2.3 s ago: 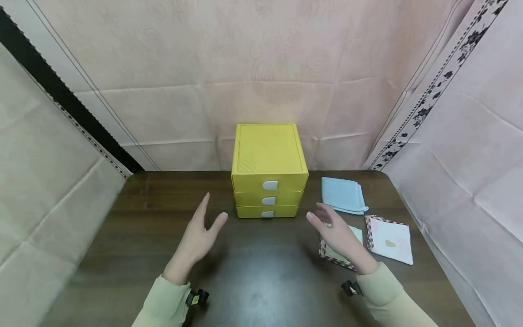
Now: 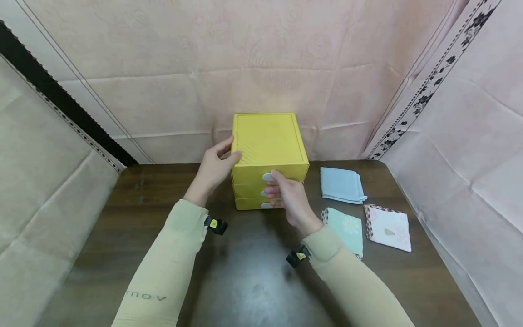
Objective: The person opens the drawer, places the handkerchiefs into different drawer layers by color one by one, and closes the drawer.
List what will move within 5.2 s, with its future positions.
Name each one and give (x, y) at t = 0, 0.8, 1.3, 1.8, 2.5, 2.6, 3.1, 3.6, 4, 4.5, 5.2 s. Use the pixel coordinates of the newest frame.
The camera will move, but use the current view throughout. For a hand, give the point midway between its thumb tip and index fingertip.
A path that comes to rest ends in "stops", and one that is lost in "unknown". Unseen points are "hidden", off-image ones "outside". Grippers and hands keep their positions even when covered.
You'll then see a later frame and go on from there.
yellow drawer with white handle: (269, 174) (270, 174) (271, 182) (272, 189) (269, 191) (269, 191) (269, 199) stops
right hand: (267, 177) (267, 178) (269, 192) (272, 211) (272, 224) (275, 224) (314, 229) (335, 214) (331, 220) (331, 222) (332, 225)

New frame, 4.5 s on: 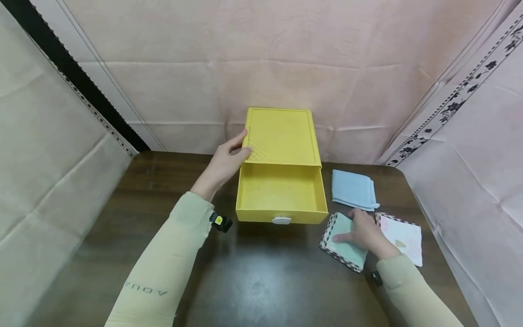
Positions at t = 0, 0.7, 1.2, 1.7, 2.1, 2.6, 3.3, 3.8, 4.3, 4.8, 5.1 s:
mint green handkerchief with checkered trim: (345, 242) (344, 246) (350, 253) (363, 220) (383, 196) (352, 185) (277, 200) (283, 201) (280, 202) (267, 204) (271, 201)
right hand: (339, 227) (341, 231) (352, 237) (372, 212) (389, 183) (354, 159) (281, 178) (293, 180) (300, 186) (292, 186) (291, 179)

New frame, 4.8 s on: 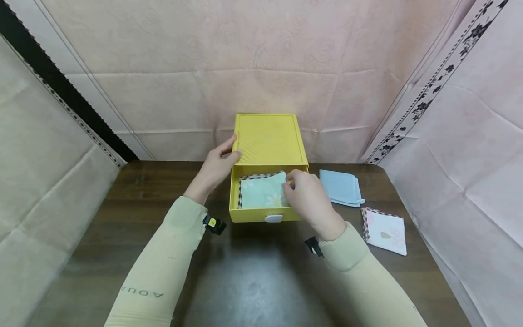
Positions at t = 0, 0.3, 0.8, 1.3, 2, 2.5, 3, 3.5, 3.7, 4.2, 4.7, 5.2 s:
yellow drawer with white handle: (272, 208) (272, 208) (272, 208) (272, 208) (272, 208) (272, 205) (271, 189) (270, 175) stops
right hand: (283, 184) (281, 177) (295, 184) (292, 205) (275, 229) (272, 219) (270, 201) (267, 182) (267, 180) (268, 181) (267, 180) (265, 188)

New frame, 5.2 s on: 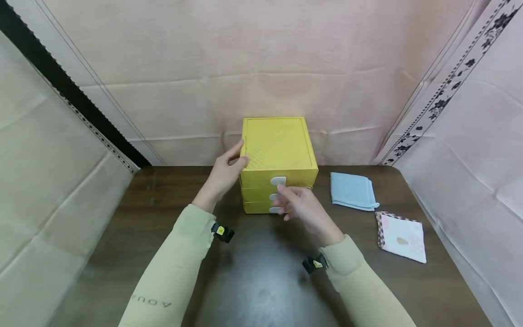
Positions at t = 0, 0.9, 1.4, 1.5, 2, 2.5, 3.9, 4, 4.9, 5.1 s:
yellow drawer with white handle: (274, 194) (276, 194) (276, 194) (276, 194) (277, 193) (277, 193) (279, 206) (279, 207) (278, 214) (278, 215)
right hand: (274, 193) (275, 200) (275, 198) (274, 197) (275, 197) (274, 197) (278, 227) (278, 228) (278, 243) (277, 245)

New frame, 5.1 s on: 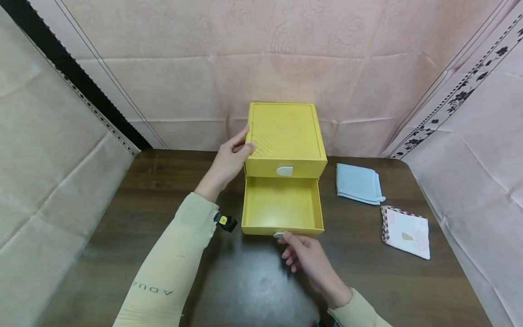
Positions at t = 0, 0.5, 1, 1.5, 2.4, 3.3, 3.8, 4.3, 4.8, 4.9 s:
right hand: (280, 238) (281, 240) (281, 247) (296, 257) (365, 210) (373, 181) (369, 187) stops

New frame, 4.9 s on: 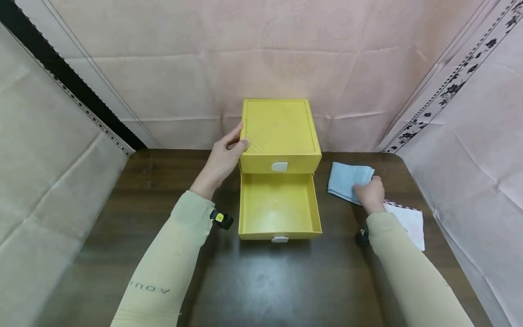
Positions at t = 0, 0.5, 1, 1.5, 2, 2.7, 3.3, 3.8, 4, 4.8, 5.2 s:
light blue folded handkerchief: (351, 182) (353, 187) (373, 179) (366, 180) (315, 187) (276, 197) (270, 203) stops
right hand: (363, 183) (361, 183) (377, 172) (373, 173) (322, 180) (277, 191) (272, 198) (286, 187) (287, 187) (285, 195) (278, 217)

